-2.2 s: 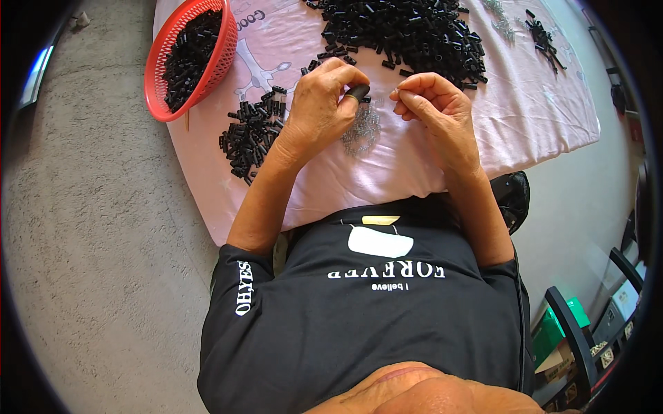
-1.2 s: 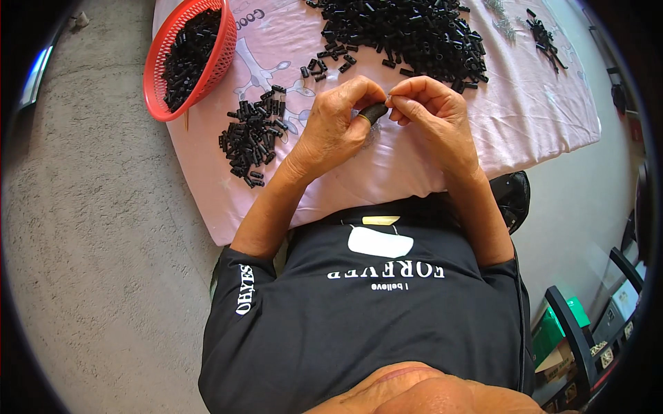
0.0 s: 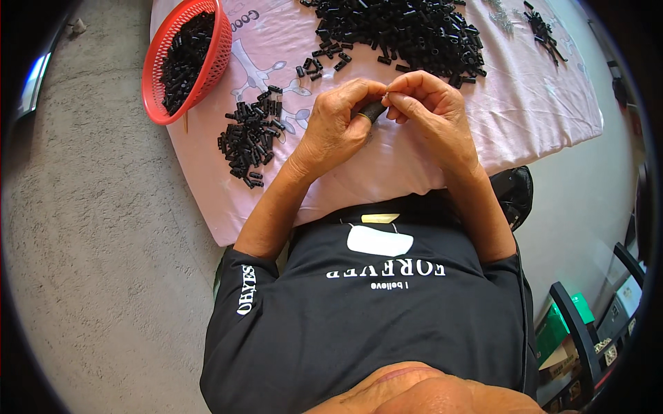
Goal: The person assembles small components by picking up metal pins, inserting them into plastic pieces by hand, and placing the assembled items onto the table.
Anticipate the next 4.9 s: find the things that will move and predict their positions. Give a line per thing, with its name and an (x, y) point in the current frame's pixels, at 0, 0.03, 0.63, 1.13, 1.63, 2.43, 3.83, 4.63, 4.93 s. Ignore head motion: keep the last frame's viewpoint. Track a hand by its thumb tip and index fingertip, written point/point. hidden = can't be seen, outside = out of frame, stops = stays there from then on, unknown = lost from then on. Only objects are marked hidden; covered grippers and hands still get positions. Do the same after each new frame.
black plastic clip piece: hidden hidden (377, 88) (376, 89) (381, 93) (381, 95) (382, 101) hidden hidden
left hand: (374, 108)/(386, 93) (374, 108)/(386, 93) (366, 101)/(382, 83) (359, 95)/(370, 78) (364, 98)/(374, 84) (363, 98)/(374, 86) (363, 107)/(378, 89) (379, 107)/(387, 88) (384, 109)/(390, 91)

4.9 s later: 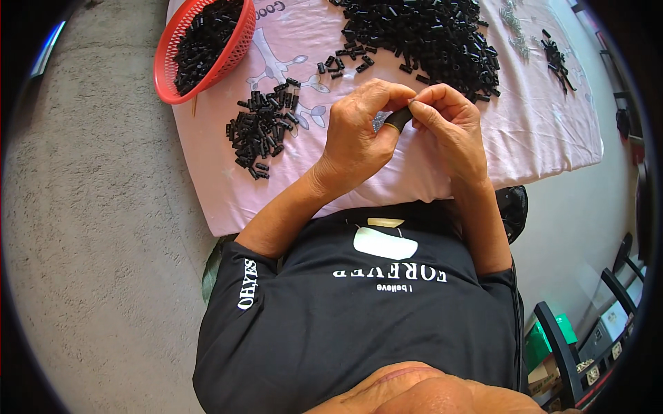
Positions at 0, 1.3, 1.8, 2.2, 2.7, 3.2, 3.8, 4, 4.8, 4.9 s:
black plastic clip piece: hidden (407, 98) (401, 102) (405, 106) (411, 108) (413, 107) (411, 116) (415, 116) (413, 121) (411, 124)
black plastic clip piece: (337, 76) (346, 79) (394, 103) (398, 107) (404, 110) (406, 112) (407, 119) (410, 120) (412, 124) (410, 127)
left hand: (400, 115)/(409, 98) (337, 86)/(346, 73) (384, 109)/(391, 98) (384, 117)/(393, 105) (399, 119)/(401, 111) (400, 124)/(401, 110) (398, 130)/(398, 121) (405, 133)/(399, 118) (393, 136)/(414, 107) (393, 136)/(413, 110)

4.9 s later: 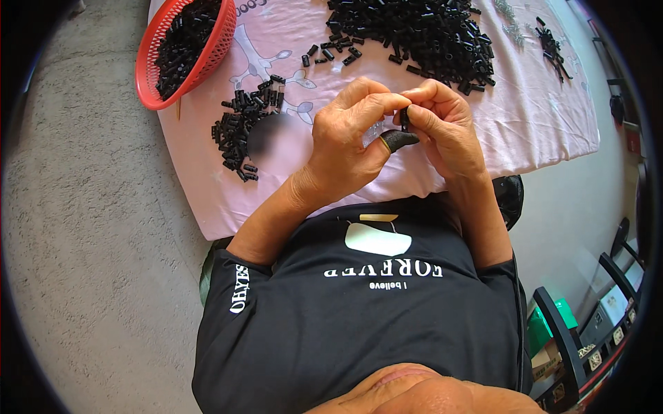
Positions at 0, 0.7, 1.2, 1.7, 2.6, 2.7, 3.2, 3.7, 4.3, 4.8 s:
black plastic clip piece: (404, 118) (406, 131) (260, 104) hidden hidden hidden hidden hidden hidden hidden
black plastic clip piece: (403, 121) (404, 132) (260, 105) hidden hidden hidden hidden hidden hidden hidden
black plastic clip piece: hidden hidden hidden hidden hidden hidden (352, 65) (373, 90) (419, 103) (419, 103)
left hand: (386, 131)/(406, 104) (396, 140)/(404, 120) (253, 123)/(254, 99) (345, 104)/(361, 91) (379, 110)/(388, 97) (372, 101)/(383, 89) (337, 69)/(348, 59) (360, 96)/(370, 83) (359, 94)/(376, 83) (368, 112)/(381, 100)
right hand: (407, 109)/(402, 99) (412, 117)/(404, 108) (417, 107)/(401, 97) (426, 100)/(420, 78) (403, 111)/(400, 102) (404, 110)/(401, 101) (407, 110)/(403, 105) (404, 110)/(398, 101) (424, 107)/(421, 98) (426, 106)/(423, 98)

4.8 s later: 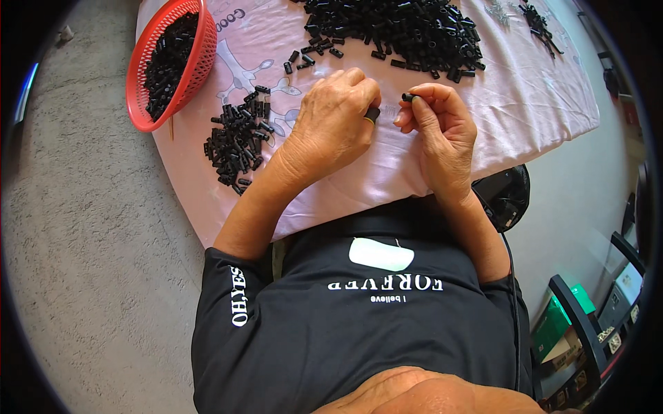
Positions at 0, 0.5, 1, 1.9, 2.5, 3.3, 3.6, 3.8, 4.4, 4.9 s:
black plastic clip piece: (407, 97) (403, 103) (402, 106) (409, 104) (407, 104) (407, 108) (412, 113) (416, 113) (421, 122) (413, 119)
black plastic clip piece: hidden hidden hidden (390, 52) (391, 95) (401, 114) (408, 119) (413, 117) (420, 123) (412, 120)
left hand: (356, 113)/(369, 99) (380, 106)/(384, 98) (384, 112)/(386, 103) (370, 53)/(383, 40) (373, 101)/(390, 89) (376, 120)/(392, 109) (382, 124)/(398, 119) (394, 127)/(406, 114) (398, 131)/(424, 104) (399, 127)/(421, 99)
right hand: (415, 99)/(412, 91) (412, 101)/(402, 95) (410, 102)/(399, 103) (418, 100)/(406, 100) (418, 100)/(405, 99) (417, 101)/(403, 105) (419, 102)/(403, 109) (424, 101)/(405, 108) (436, 101)/(404, 115) (423, 107)/(406, 96)

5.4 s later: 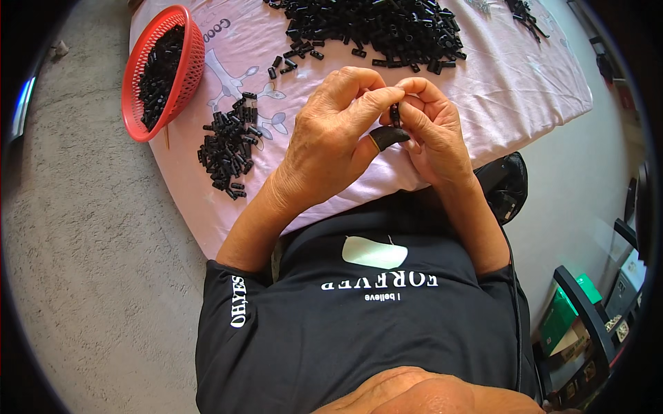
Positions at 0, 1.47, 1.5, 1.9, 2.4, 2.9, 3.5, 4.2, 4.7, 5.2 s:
black plastic clip piece: (272, 73) (272, 73) (272, 73) (272, 73) (291, 80) (378, 105) (380, 100) (371, 104) (380, 106) (389, 108)
small metal spring pin: hidden hidden hidden hidden hidden hidden hidden (341, 97) (359, 108) (352, 101)
left hand: (386, 128)/(398, 94) (263, 101)/(269, 82) (255, 105)/(261, 86) (250, 93)/(257, 69) (283, 96)/(287, 78) (340, 113)/(342, 93) (299, 109)/(319, 96) (315, 112)/(335, 91) (334, 117)/(352, 99) (326, 114)/(347, 92)
right hand: (404, 103)/(396, 88) (408, 99)/(385, 77) (407, 99)/(385, 77) (402, 102)/(382, 84) (393, 105)/(376, 88) (382, 108)/(373, 94) (385, 109)/(375, 89) (381, 109)/(366, 99) (367, 120)/(365, 106) (374, 111)/(372, 101)

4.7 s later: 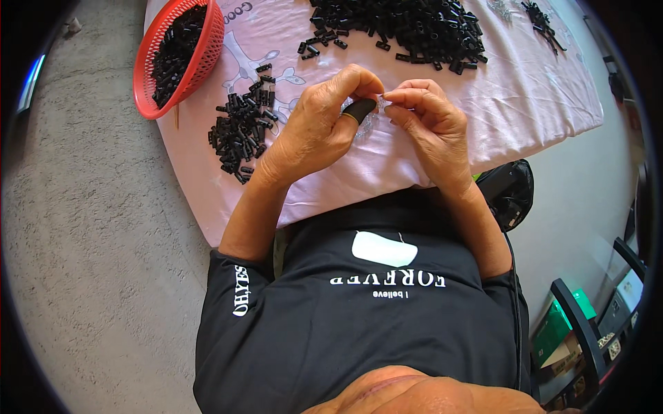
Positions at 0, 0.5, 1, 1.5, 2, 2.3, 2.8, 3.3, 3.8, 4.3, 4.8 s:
black plastic clip piece: (308, 56) (308, 56) (308, 56) (308, 56) (308, 56) (308, 55) (335, 98) (335, 96) (337, 87) (384, 105) (388, 108)
left hand: (354, 107)/(375, 90) (346, 103)/(370, 82) (361, 105)/(381, 82) (370, 100)/(384, 81) (338, 84)/(353, 68) (294, 64)/(306, 51) (298, 71)/(312, 58) (323, 97)/(327, 89) (325, 92)/(333, 83) (369, 112)/(376, 100) (369, 115)/(377, 107)
right hand: (387, 112)/(386, 98) (395, 105)/(393, 94) (407, 95)/(400, 79) (403, 100)/(397, 81) (403, 105)/(392, 97) (405, 103)/(398, 90) (403, 104)/(398, 89) (401, 103)/(397, 90) (401, 105)/(397, 91) (401, 105)/(397, 93) (403, 108)/(399, 97)

